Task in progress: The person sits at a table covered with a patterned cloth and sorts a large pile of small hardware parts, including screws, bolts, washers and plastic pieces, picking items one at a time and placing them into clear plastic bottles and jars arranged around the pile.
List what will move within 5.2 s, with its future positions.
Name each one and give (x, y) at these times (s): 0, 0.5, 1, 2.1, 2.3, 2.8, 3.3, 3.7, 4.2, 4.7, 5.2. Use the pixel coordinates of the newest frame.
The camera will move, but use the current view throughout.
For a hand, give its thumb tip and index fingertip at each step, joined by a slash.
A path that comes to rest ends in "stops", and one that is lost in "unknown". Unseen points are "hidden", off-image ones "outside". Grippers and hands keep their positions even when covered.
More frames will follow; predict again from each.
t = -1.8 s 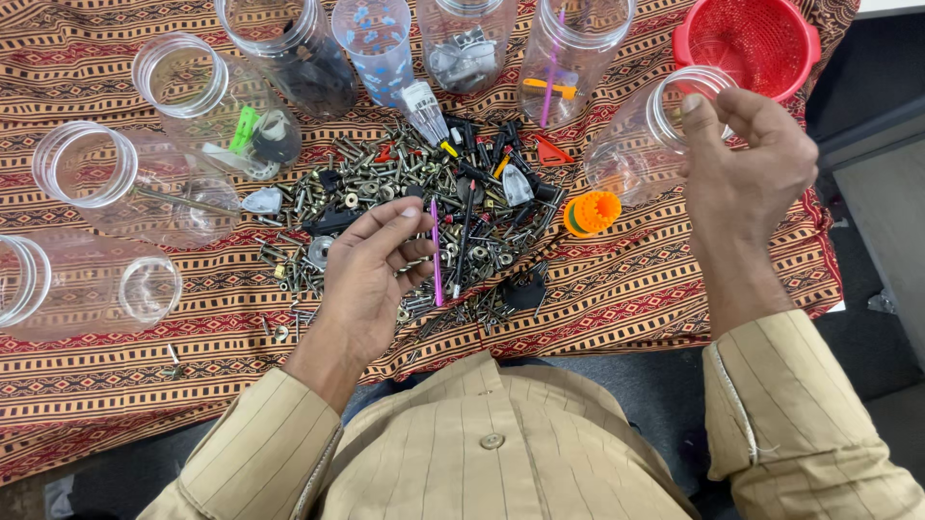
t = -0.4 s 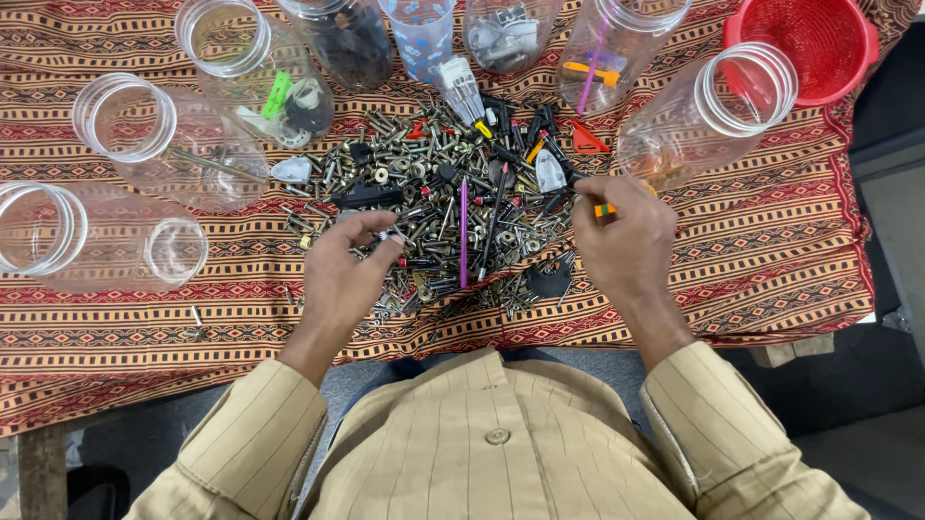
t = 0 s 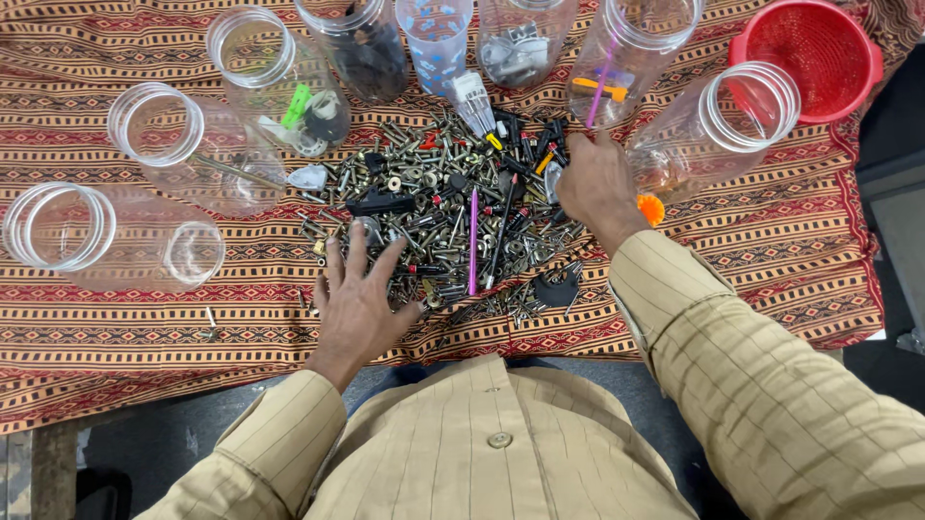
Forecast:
red triangular plastic piece: (564, 161) (501, 169) (435, 178) (284, 53) (319, 121) stops
left hand: (417, 314)/(400, 238) (418, 308)/(400, 239) (405, 153)/(417, 146) (266, 61)/(259, 47) (265, 55)/(235, 15) (412, 277)/(406, 266) (402, 295)/(389, 277) (415, 311)/(404, 306) (427, 320)/(418, 300) (430, 327)/(427, 313) (427, 324)/(429, 311)
right hand: (572, 169)/(574, 146) (558, 161)/(550, 154) (447, 161)/(452, 147) (470, 278)/(462, 248) stops

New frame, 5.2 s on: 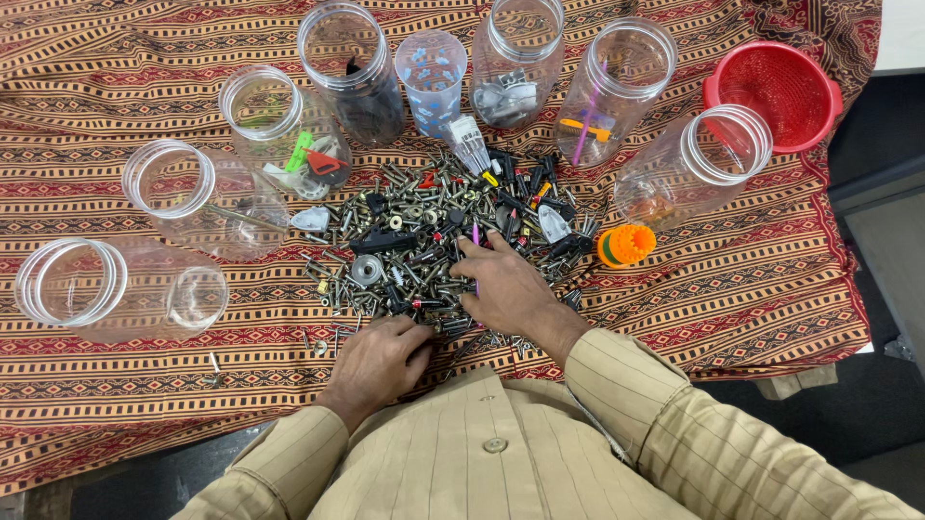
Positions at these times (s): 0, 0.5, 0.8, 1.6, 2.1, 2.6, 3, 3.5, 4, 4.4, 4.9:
long black plastic bracket: (384, 241) (384, 241) (384, 241) (384, 241) (380, 233) (357, 195) (376, 58) (351, 74) (351, 74) hidden hidden
small black plastic cap: (376, 202) (376, 202) (376, 202) (376, 202) (376, 202) (376, 202) (376, 202) (376, 202) (376, 202) (365, 225) (377, 224)
left hand: (426, 351)/(427, 338) (421, 358)/(424, 336) (419, 342)/(423, 326) (364, 262)/(358, 245) (367, 248)/(359, 233) (333, 224)/(320, 203) (321, 265)/(320, 253) (348, 301)/(352, 290) (377, 222)/(372, 186) (377, 227)/(375, 214) (371, 231)/(373, 221)
right hand: (466, 302)/(454, 274) (467, 302)/(453, 273) (467, 300)/(454, 273) (462, 231)/(458, 225) (453, 266)/(447, 242) (393, 202)/(380, 186) (399, 78)/(388, 74) (343, 38)/(340, 27) (483, 312)/(466, 267) (477, 317)/(459, 257) (467, 311)/(451, 258)

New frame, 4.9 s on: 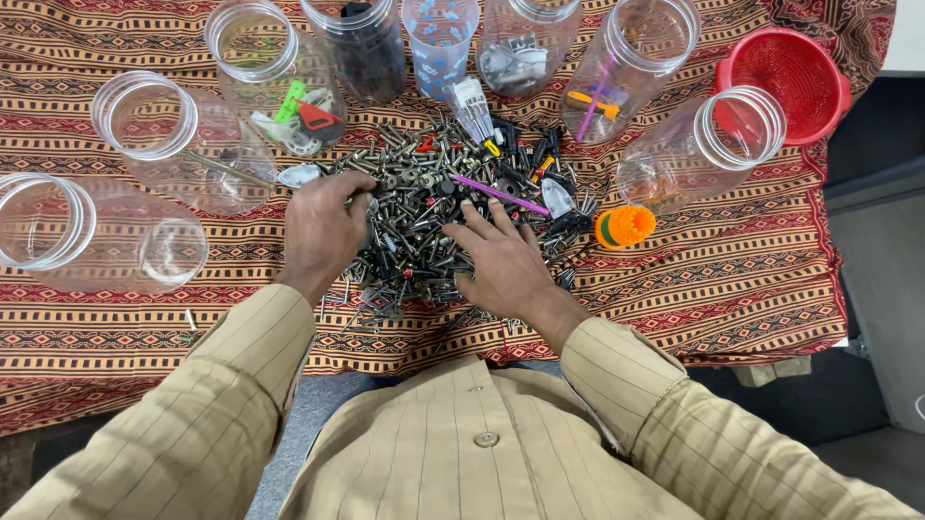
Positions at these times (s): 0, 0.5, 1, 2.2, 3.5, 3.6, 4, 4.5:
small black plastic cap: (373, 188) (409, 236) outside hidden hidden hidden hidden hidden
pale gray pointed plastic piece: (299, 176) (299, 176) (299, 176) (340, 189) (459, 203) (458, 202) (558, 34) hidden
left hand: (368, 192)/(372, 182) (399, 241)/(396, 214) (377, 264)/(377, 248) (340, 207)/(340, 184) (406, 273)/(396, 217) (404, 271)/(392, 216) (409, 300)/(395, 227) (400, 297)/(391, 231)
right hand: (463, 282)/(449, 227) (413, 248)/(412, 225) (356, 0)/outside (455, 280)/(449, 241) (471, 209)/(466, 214) (471, 212)/(466, 217) (571, 48)/(570, 54) outside

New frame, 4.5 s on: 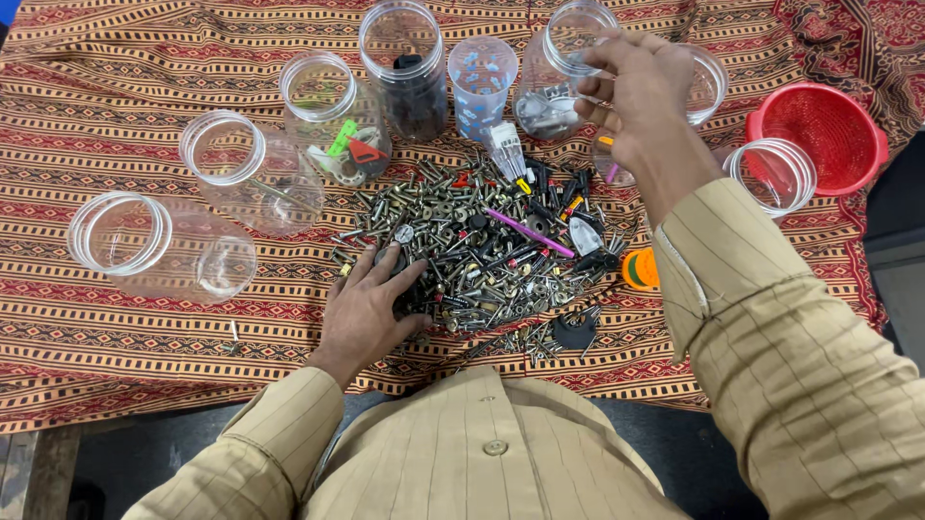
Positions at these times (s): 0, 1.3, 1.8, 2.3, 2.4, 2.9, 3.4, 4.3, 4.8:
black crescent plastic plate: (574, 332) (574, 332) (574, 332) (569, 330) (569, 330) (525, 263) (492, 242) (373, 44) hidden
left hand: (427, 325)/(422, 261) (441, 354)/(441, 339) (426, 341)/(432, 330) (417, 339)/(425, 330) (415, 337)/(422, 328) (401, 296)/(408, 277) (416, 285)/(404, 248) (355, 50)/(340, 56) outside
right hand: (599, 49)/(600, 43) (565, 334)/(550, 313) (581, 346)/(569, 313) (552, 339)/(554, 303) (555, 340)/(555, 306) (531, 260)/(534, 243) (497, 253)/(505, 223) (488, 307)/(486, 280) (488, 305)/(486, 281)

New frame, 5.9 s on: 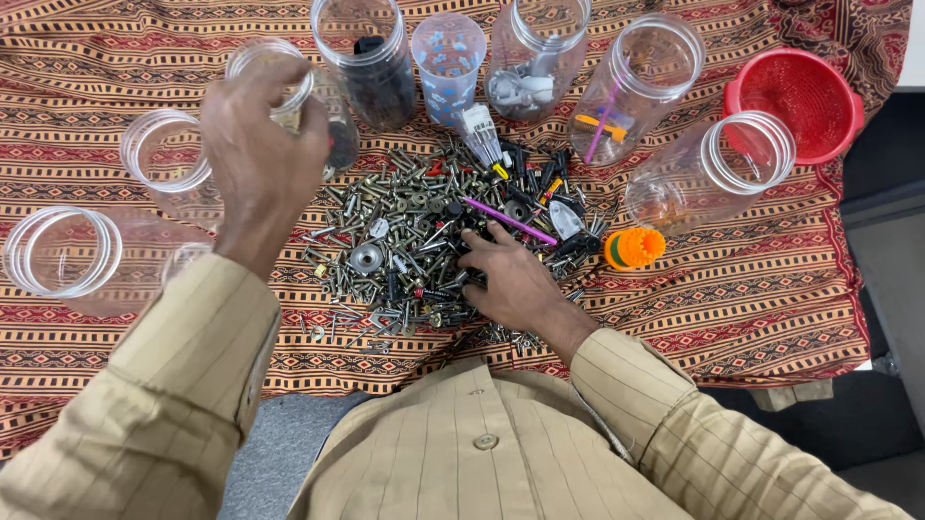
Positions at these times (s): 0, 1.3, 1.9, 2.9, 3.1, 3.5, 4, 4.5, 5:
black crescent plastic plate: hidden (517, 158) (444, 223) (274, 128) (226, 56) (301, 132) stops
purple pen barrel: (509, 221) (509, 221) (509, 221) (509, 221) (509, 221) (509, 221) (509, 221) (497, 217) (481, 195)
left hand: (310, 109)/(307, 79) (412, 318)/(400, 236) (410, 279)/(391, 227) (258, 133)/(254, 131) (192, 30)/(169, 36) (278, 87)/(270, 70) (399, 338)/(410, 307) (384, 303)/(384, 280) (469, 225)/(469, 204)
right hand: (470, 295)/(463, 266) (522, 200)/(506, 177) (447, 248)/(446, 232) (462, 263)/(459, 230) (477, 293)/(471, 262) (476, 294)/(468, 259) (484, 298)/(467, 275) (516, 221)/(508, 207) (473, 229)/(469, 208)

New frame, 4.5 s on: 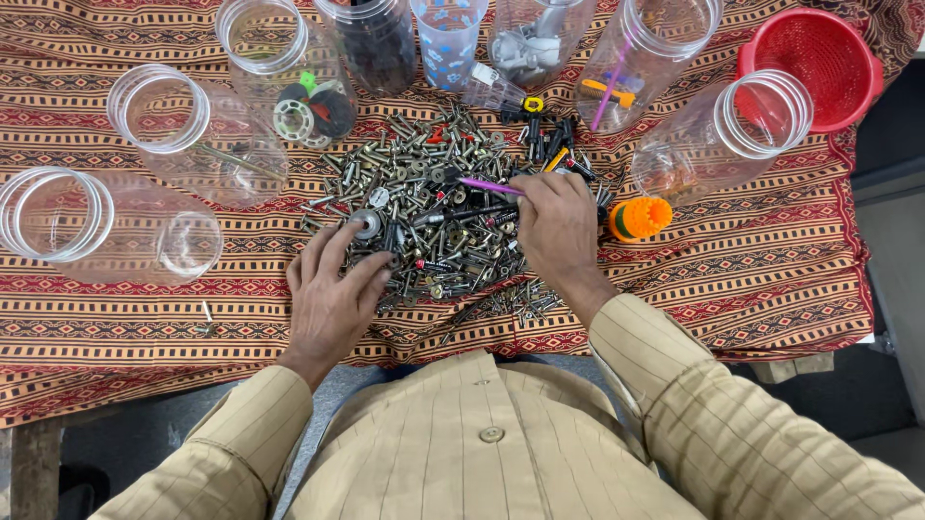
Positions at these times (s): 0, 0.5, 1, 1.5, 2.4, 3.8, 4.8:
purple pen barrel: (504, 189) (489, 165) (506, 186) (735, 5) (623, 70) stops
small black plastic clip: hidden hidden hidden (541, 142) (533, 139) (454, 187) (315, 31)
left hand: (387, 278)/(387, 255) (476, 197)/(476, 175) (469, 221)/(468, 192) (412, 238)/(410, 208) (411, 290)/(412, 233) (433, 199)/(436, 178) (320, 43)/(314, 46)
right hand: (523, 195)/(515, 180) (480, 201)/(476, 179) (506, 182)/(502, 180) (742, 2)/outside (530, 153)/(534, 113) (470, 206)/(466, 191) (466, 239)/(467, 210)

